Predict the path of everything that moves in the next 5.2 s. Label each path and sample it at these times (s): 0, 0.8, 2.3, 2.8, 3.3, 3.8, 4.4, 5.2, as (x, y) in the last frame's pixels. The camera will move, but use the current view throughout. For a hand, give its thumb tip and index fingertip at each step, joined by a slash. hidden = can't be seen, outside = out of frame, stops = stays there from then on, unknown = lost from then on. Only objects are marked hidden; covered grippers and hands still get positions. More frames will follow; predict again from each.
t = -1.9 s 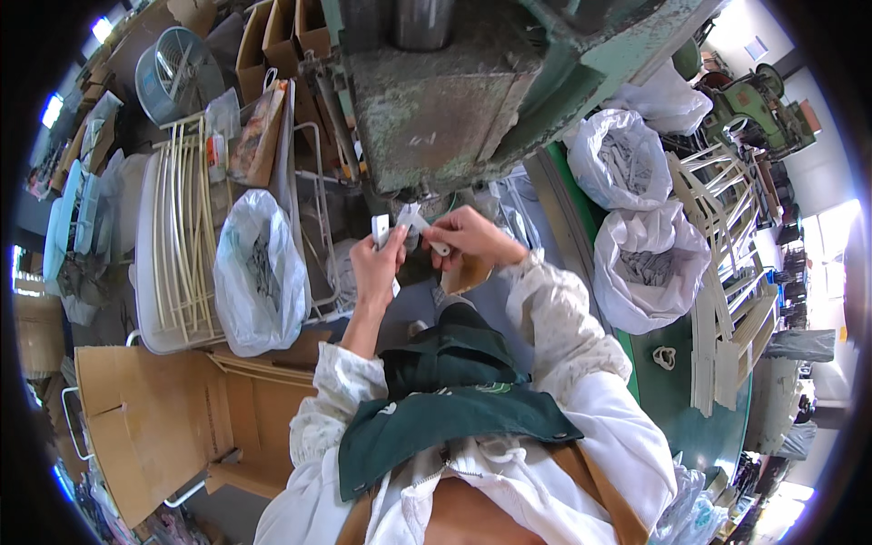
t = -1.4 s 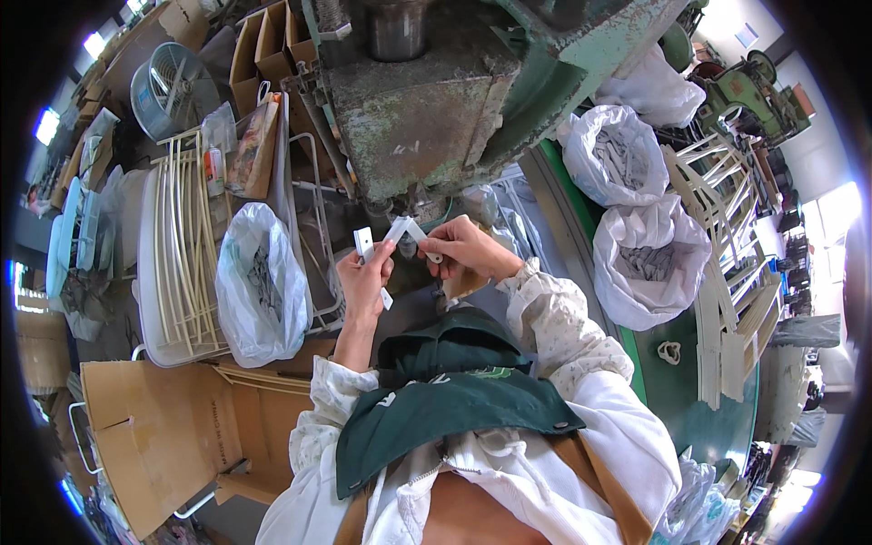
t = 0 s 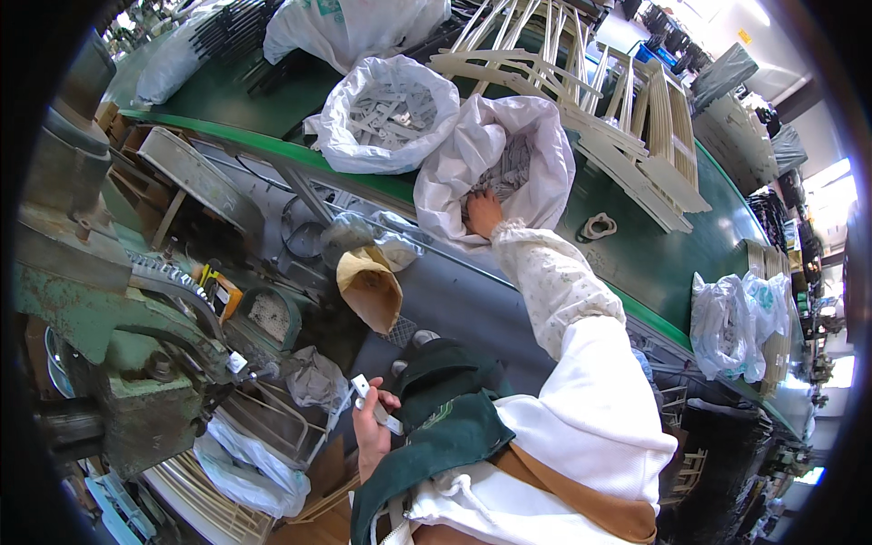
bunch of white metal strips: (373, 402) (377, 398) (279, 403) (284, 420) (276, 416) (269, 403) (259, 413) (287, 413)
bunch of white metal strips: hidden (517, 169) hidden hidden hidden (278, 353) (284, 354) (273, 350)
white metal strip: hidden hidden (262, 387) (271, 403) (262, 397) (269, 381) (263, 388) hidden
left hand: (371, 389)/(381, 382) (377, 387)/(385, 376) (268, 375)/(275, 384) (269, 406)/(279, 406) (260, 402)/(266, 396) (266, 387)/(275, 381) (264, 394)/(275, 394) (271, 401)/(276, 387)
right hand: (467, 219)/(473, 202) (516, 166)/(524, 168) (286, 312)/(272, 304) (276, 335)/(262, 319) (259, 366)/(268, 360) (270, 378)/(285, 368) (283, 378)/(293, 376) (269, 359)/(277, 363)

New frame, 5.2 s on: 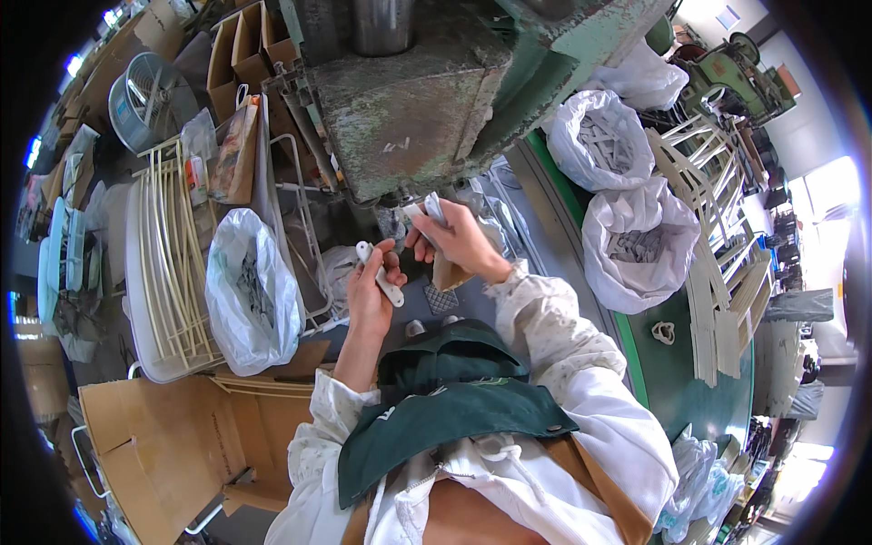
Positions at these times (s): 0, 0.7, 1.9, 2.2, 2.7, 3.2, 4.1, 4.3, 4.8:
bunch of white metal strips: (379, 274) (372, 239) (384, 281) (383, 284) (385, 277) (411, 290) (373, 247) (373, 247) (366, 267)
bunch of white metal strips: (436, 213) (418, 216) hidden hidden hidden (430, 238) (427, 230) (429, 226) (436, 227)
white metal strip: (420, 222) (408, 225) (407, 237) (407, 237) (407, 237) (404, 234) (406, 230) (408, 227) (412, 233)
left hand: (376, 252)/(390, 246) (389, 219)/(395, 231) (376, 263)/(391, 247) (375, 262)/(393, 252) (379, 255)/(398, 247) (410, 265)/(433, 270) (384, 224)/(394, 237) (385, 225)/(394, 238) (378, 242)/(384, 256)
right hand: (427, 215)/(426, 225) (405, 217)/(411, 232) (404, 196)/(407, 189) (409, 207)/(409, 206) (401, 212)/(399, 210) (423, 256)/(426, 258) (413, 241)/(416, 254) (416, 237)/(418, 249) (421, 237)/(421, 252)

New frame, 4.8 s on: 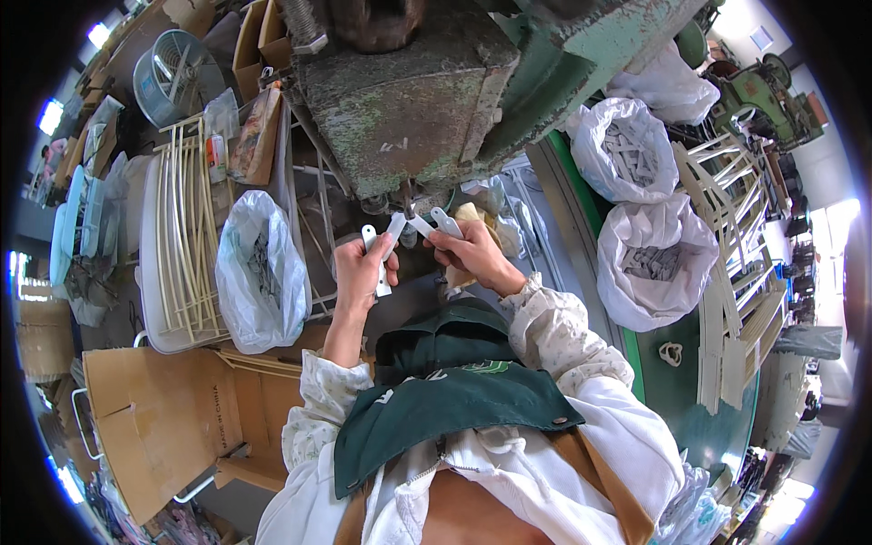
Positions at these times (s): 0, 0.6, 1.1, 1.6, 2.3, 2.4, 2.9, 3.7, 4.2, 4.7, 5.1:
bunch of white metal strips: (375, 259) (380, 272) (389, 238) (378, 241) (387, 244) (389, 240) (382, 274) (379, 248) (379, 231) (397, 223) (391, 227)
bunch of white metal strips: (448, 225) (561, 174) (507, 196) (439, 225) hidden hidden hidden hidden hidden (444, 230) (448, 228)
white metal strip: hidden hidden (418, 214) (415, 220) (421, 232) stops
left hand: (389, 235)/(394, 249) (400, 250)/(409, 251) (410, 220)/(415, 219) (411, 223)/(411, 225) (410, 219)/(409, 231) (413, 215)/(410, 229) (378, 248)/(391, 243) (376, 258)/(378, 247) (379, 241)/(377, 225) (393, 231)/(400, 241) (390, 228)/(394, 241)
right hand: (433, 234)/(431, 249) (565, 180)/(557, 183) (421, 211)/(412, 242) (426, 221)/(431, 239) (426, 190)/(428, 177) (422, 183)/(424, 172) (418, 198)/(421, 189) (421, 203)/(415, 194) (412, 206)/(416, 202) (425, 243)/(433, 254) (429, 238)/(434, 251)

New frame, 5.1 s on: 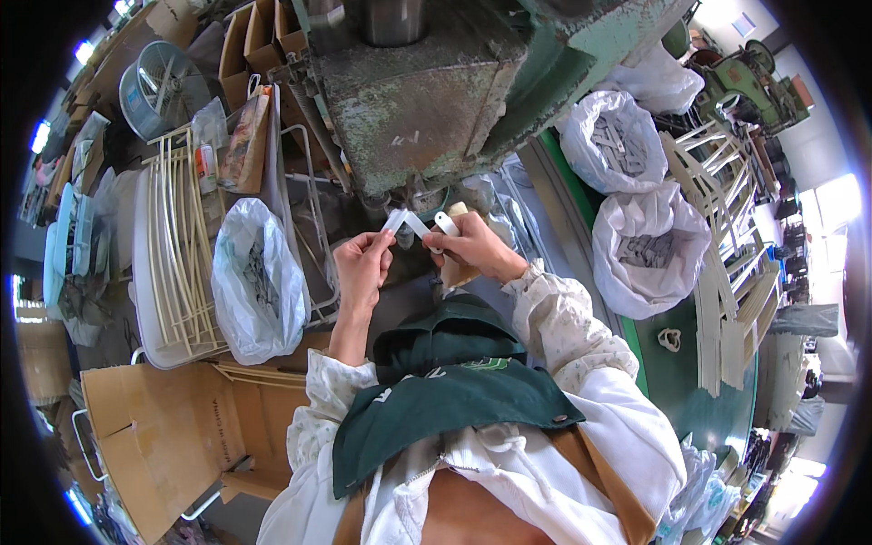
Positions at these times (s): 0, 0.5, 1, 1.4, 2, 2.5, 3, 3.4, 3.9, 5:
bunch of white metal strips: (447, 226) (450, 221) (453, 215) hidden hidden hidden hidden hidden hidden (464, 247)
white metal strip: (420, 229) (625, 157) hidden hidden hidden hidden hidden hidden hidden hidden
white metal strip: hidden hidden (413, 209) (433, 214) stops
bunch of white metal strips: hidden hidden hidden hidden hidden hidden hidden (258, 295) (249, 293) (379, 310)
left hand: (388, 229)/(393, 242) (391, 253)/(409, 253) (415, 217)/(426, 225) (304, 249)/(308, 249) (283, 301)/(271, 293) (266, 289)/(263, 290) (273, 292)/(265, 296) (251, 286)/(247, 285) (233, 297)/(238, 291) (398, 286)/(399, 265)
right hand: (428, 238)/(433, 250) (599, 158)/(603, 160) (429, 213)/(440, 212) (457, 203)/(462, 197) (430, 204)/(434, 199) (423, 208)/(427, 201) (421, 211)/(424, 202) (422, 209)/(425, 197) (423, 196)/(425, 183) (456, 256)/(446, 239)

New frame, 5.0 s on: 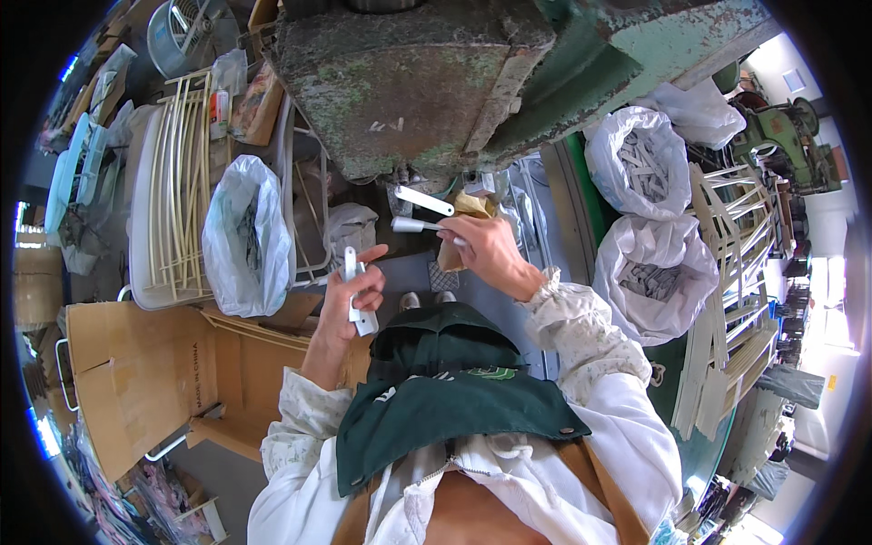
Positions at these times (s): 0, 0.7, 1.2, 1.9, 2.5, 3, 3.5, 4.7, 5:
bunch of white metal strips: (456, 241) (430, 273) (456, 214) (472, 208) (448, 205) (427, 203) hidden (436, 212) (439, 210)
bunch of white metal strips: (357, 292) (360, 263) (367, 232) (360, 227) (390, 340) (392, 317) (373, 277) (368, 258) (357, 263)
white metal strip: hidden (376, 245) (393, 215) (392, 213) hidden hidden hidden hidden hidden
white metal strip: hidden hidden hidden hidden (430, 204) (404, 204) (408, 210) stops
white metal strip: hidden hidden hidden hidden hidden hidden (380, 250) (379, 224) (403, 245)
left hand: (381, 270)/(386, 247) (377, 244)/(384, 241) (391, 215)/(395, 221) (381, 215)/(386, 224) (398, 336)/(411, 325) (399, 304)/(408, 296) (370, 252)/(387, 250) (373, 225)/(380, 228) (383, 255)/(390, 252)
right hand: (446, 249)/(439, 229) (418, 263)/(417, 227) (430, 220)/(435, 233) (448, 212)/(445, 225) (459, 202)/(452, 205) (413, 203)/(413, 197) (426, 173)/(424, 165) (410, 220)/(410, 207) (422, 220)/(419, 207)

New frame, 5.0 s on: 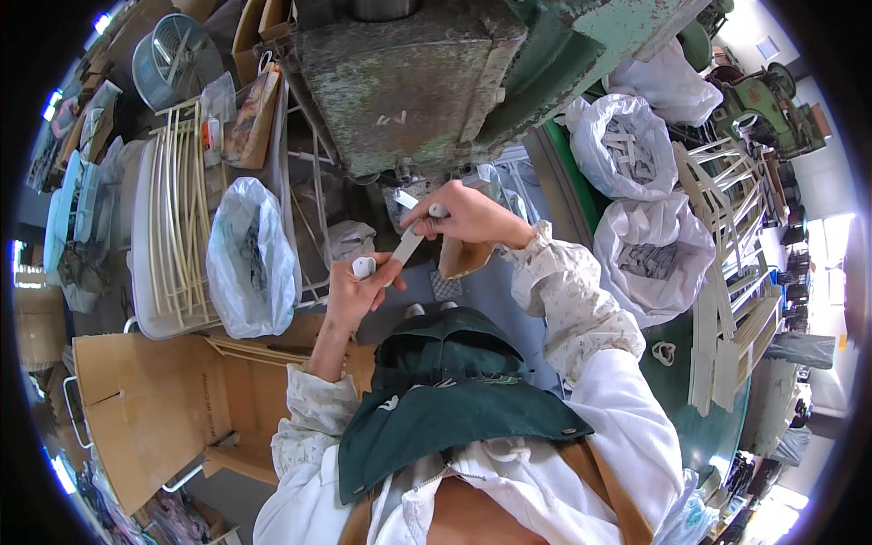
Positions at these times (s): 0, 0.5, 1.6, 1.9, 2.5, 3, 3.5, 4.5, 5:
bunch of white metal strips: (364, 268) (355, 233) (386, 304) (387, 277) (406, 308) (377, 288) (363, 270) (356, 240) (355, 231)
white metal strip: (406, 247) (388, 209) hidden hidden hidden hidden hidden hidden hidden
white metal strip: hidden hidden hidden hidden (419, 267) (384, 255) (377, 241) (378, 219) (388, 208)
left hand: (388, 258)/(394, 255) (384, 215)/(389, 220) (377, 283)/(391, 274) (378, 254)/(397, 255) (397, 262)/(424, 278) (383, 261)/(387, 258) (375, 245)/(378, 242) (375, 226)/(378, 221) (384, 218)/(383, 227)
right hand: (423, 221)/(418, 210) (422, 223)/(424, 234) (585, 159)/(577, 153) (408, 201)/(400, 200) (443, 251)/(437, 240) (440, 186)/(440, 180) (424, 187)/(425, 183) (408, 187)/(414, 189) (417, 228)/(422, 241)

